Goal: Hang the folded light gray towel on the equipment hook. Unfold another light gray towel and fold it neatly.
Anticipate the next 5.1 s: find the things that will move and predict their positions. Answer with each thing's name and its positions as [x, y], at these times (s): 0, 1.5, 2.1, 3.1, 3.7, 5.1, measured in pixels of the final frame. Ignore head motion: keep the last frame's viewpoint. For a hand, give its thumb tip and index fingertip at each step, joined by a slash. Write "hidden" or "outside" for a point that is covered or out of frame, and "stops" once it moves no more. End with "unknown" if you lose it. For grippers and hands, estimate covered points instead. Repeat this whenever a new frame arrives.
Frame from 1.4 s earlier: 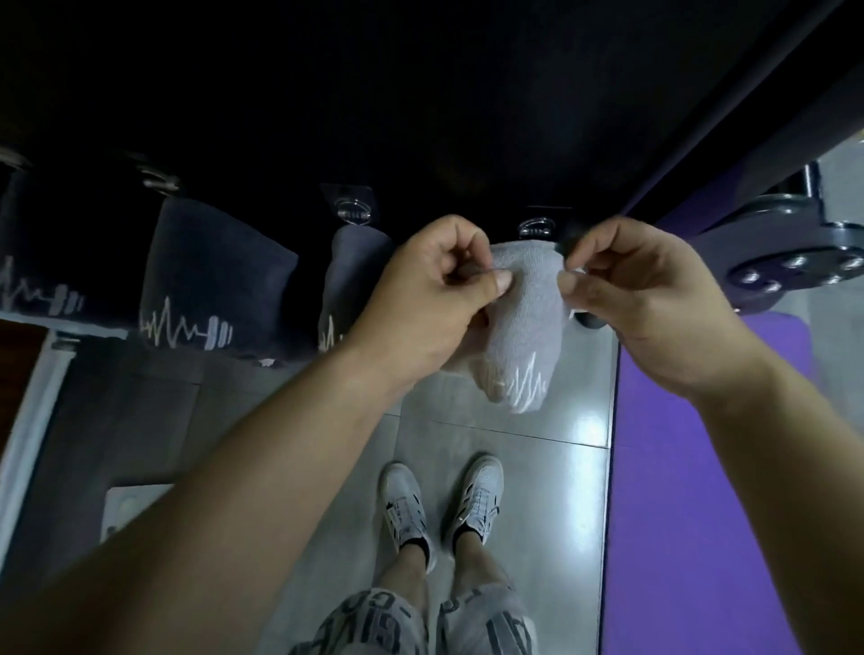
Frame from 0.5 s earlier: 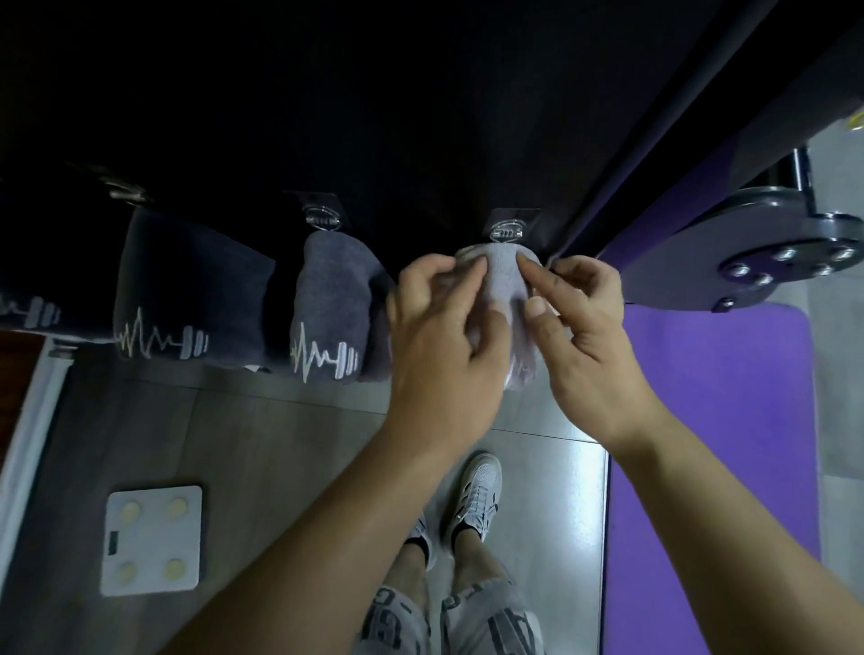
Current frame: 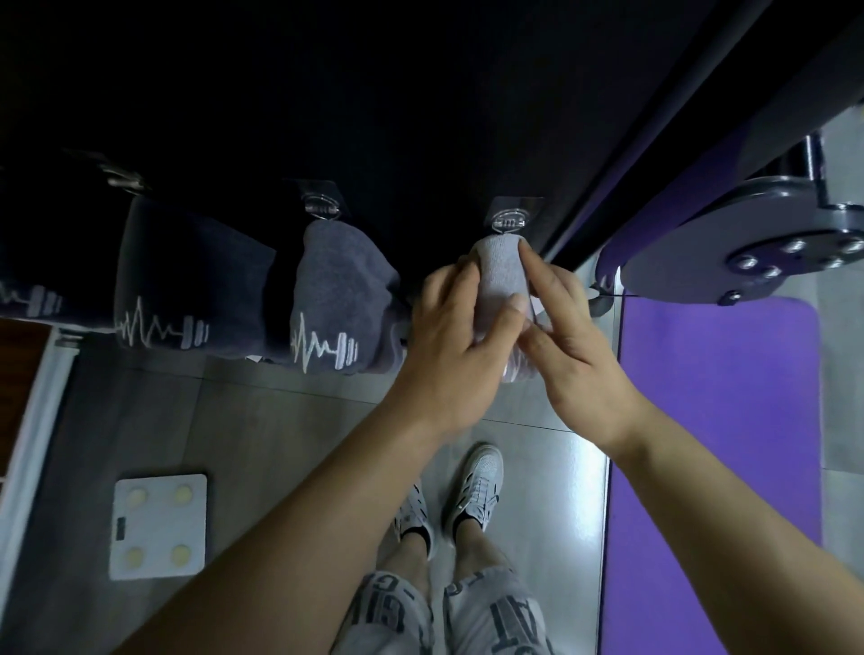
left hand: [522, 293]/[483, 255] [539, 473]/[534, 433] outside outside outside outside
right hand: [515, 321]/[517, 254] [545, 547]/[563, 526] outside outside outside outside

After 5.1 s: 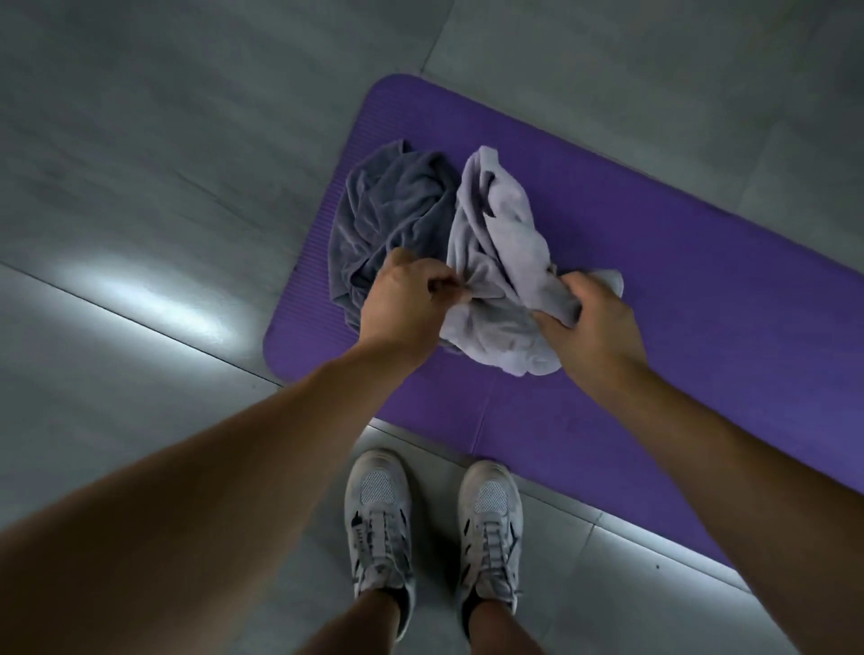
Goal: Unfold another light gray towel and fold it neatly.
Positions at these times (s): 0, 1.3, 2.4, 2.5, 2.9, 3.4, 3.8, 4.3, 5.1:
light gray towel with white logo: [505, 270] outside outside outside outside [850, 476] [854, 474] [842, 462] [798, 435]
left hand: [466, 288]/[458, 291] outside outside outside outside [733, 475]/[696, 453] [739, 449]/[729, 429] [659, 429]/[663, 414] [588, 419]/[592, 422]
right hand: [535, 305]/[554, 305] outside outside outside outside [765, 390]/[767, 393] [749, 428]/[749, 422] [801, 422]/[815, 413] [745, 391]/[734, 391]

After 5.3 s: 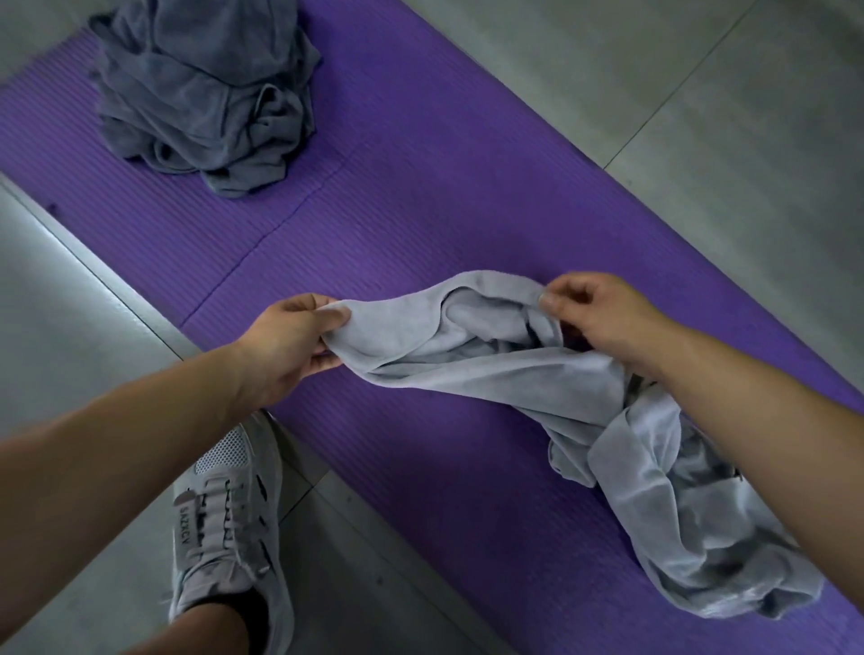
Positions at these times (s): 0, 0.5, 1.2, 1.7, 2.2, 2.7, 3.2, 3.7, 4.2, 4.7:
light gray towel with white logo: [601, 412] [588, 409] [587, 375] [562, 313] [539, 308] [483, 295] [447, 277] [483, 319] [497, 304] [497, 303]
left hand: [346, 312]/[350, 317] [325, 319]/[326, 324] [326, 330]/[326, 328] [286, 282]/[306, 286] [304, 287]/[312, 284] [239, 260]/[253, 258] [235, 260]/[201, 255] [395, 250]/[410, 242] [559, 276]/[584, 262] [545, 234]/[549, 233]
right hand: [538, 296]/[534, 304] [525, 289]/[530, 284] [582, 228]/[580, 247] [582, 108]/[579, 128] [533, 162]/[534, 177] [498, 101]/[497, 109] [420, 91]/[437, 61] [531, 270]/[542, 280] [564, 294]/[583, 306] [583, 315]/[561, 335]

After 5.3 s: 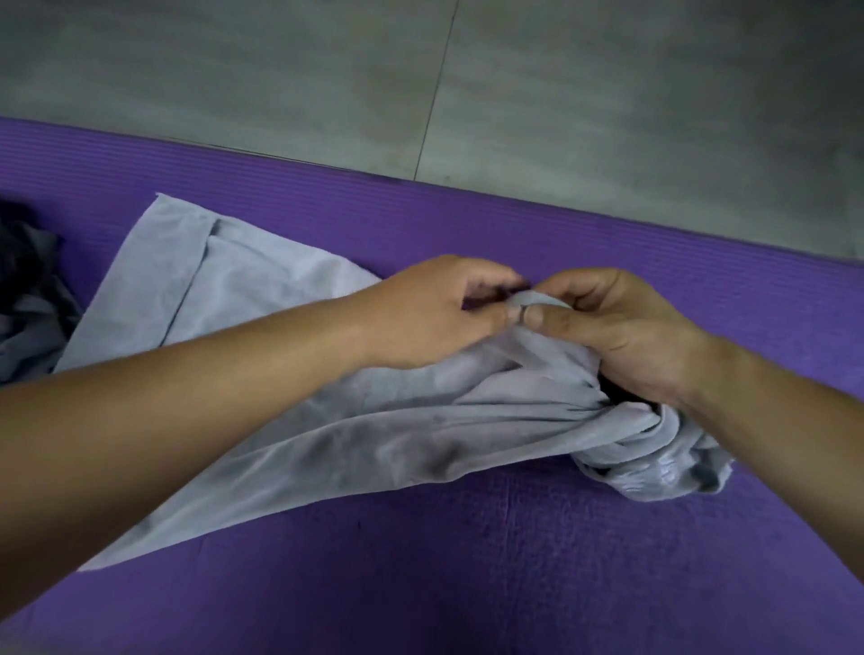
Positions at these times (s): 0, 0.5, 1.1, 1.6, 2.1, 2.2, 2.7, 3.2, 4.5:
light gray towel with white logo: [398, 405] [410, 382] [423, 395] [553, 389] [625, 408] [617, 400] [610, 404] [597, 367] [582, 378]
left hand: [517, 319]/[533, 308] [465, 258]/[468, 253] [529, 314]/[544, 264] [728, 327]/[717, 333] [763, 346]/[745, 351] [741, 339]/[736, 345] [728, 281]/[714, 262] [729, 437]/[707, 379] [735, 425]/[702, 382]
right hand: [529, 320]/[514, 315] [615, 311]/[602, 316] [748, 342]/[749, 365] [830, 471]/[835, 477] outside outside outside [848, 441]/[840, 458] outside

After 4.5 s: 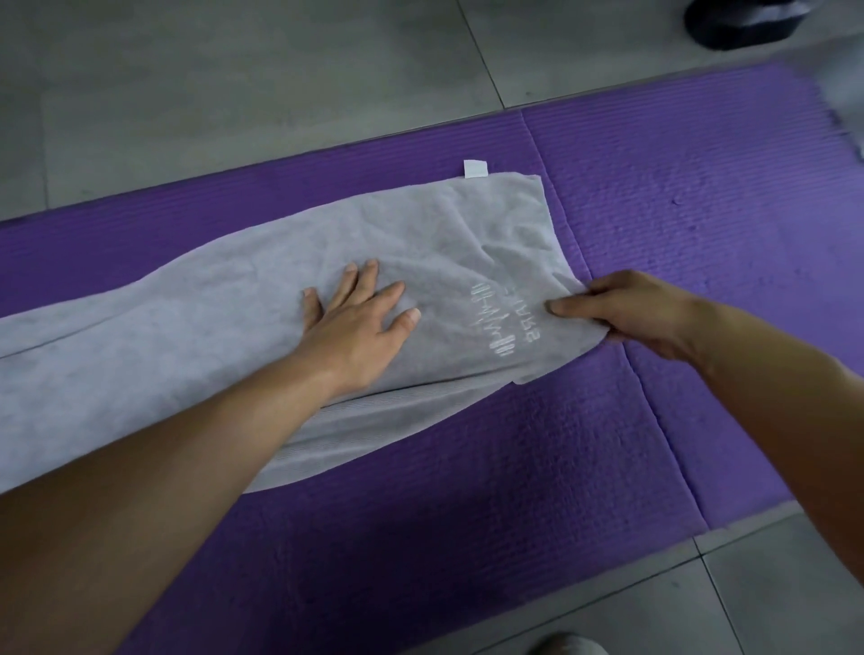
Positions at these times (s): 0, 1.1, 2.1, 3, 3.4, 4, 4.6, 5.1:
light gray towel with white logo: [270, 331] [302, 345] [338, 400] [143, 465] [22, 499] outside outside [236, 406]
left hand: [412, 307]/[400, 279] [430, 345]/[415, 301] [352, 290]/[313, 241] outside outside outside outside [236, 569]/[226, 537]
right hand: [550, 311]/[555, 318] [627, 340]/[600, 343] [477, 239]/[485, 203] outside outside outside outside [133, 166]/[102, 154]

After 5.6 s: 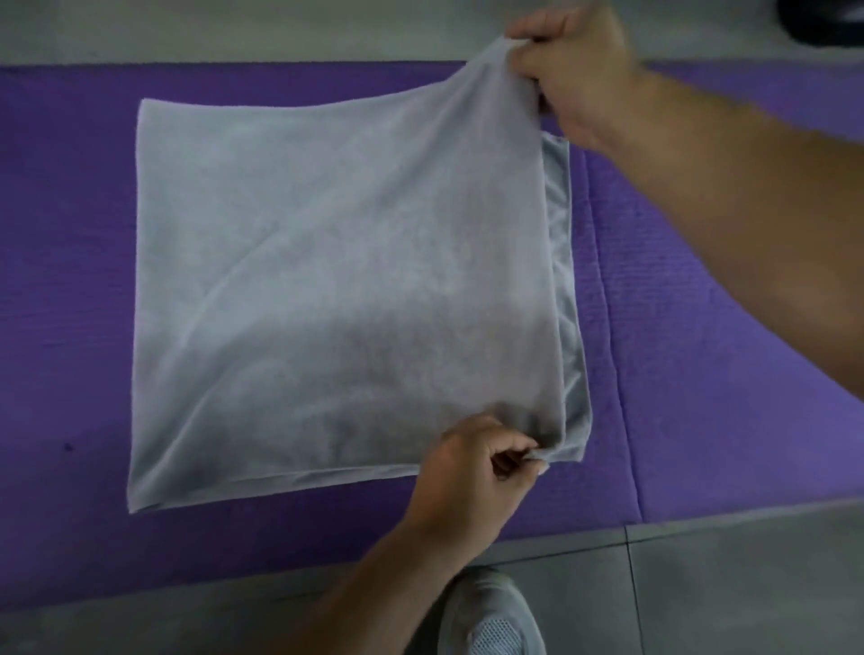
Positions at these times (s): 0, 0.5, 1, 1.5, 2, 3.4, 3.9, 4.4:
light gray towel with white logo: [354, 290] [379, 302] [384, 298] [375, 330] [281, 301] [172, 300] [248, 284] [266, 291]
left hand: [540, 462]/[533, 451] [599, 465]/[581, 460] [341, 351]/[331, 336] [194, 450]/[154, 475] [131, 482]/[122, 501] [223, 455]/[204, 489] [356, 449]/[354, 460] [275, 405]/[202, 369]
right hand: [518, 71]/[505, 39] [571, 145]/[554, 124] [434, 185]/[428, 169] [189, 151]/[198, 117] [122, 82]/[123, 77] [191, 22]/[185, 11] [345, 86]/[318, 86] [200, 270]/[173, 225]

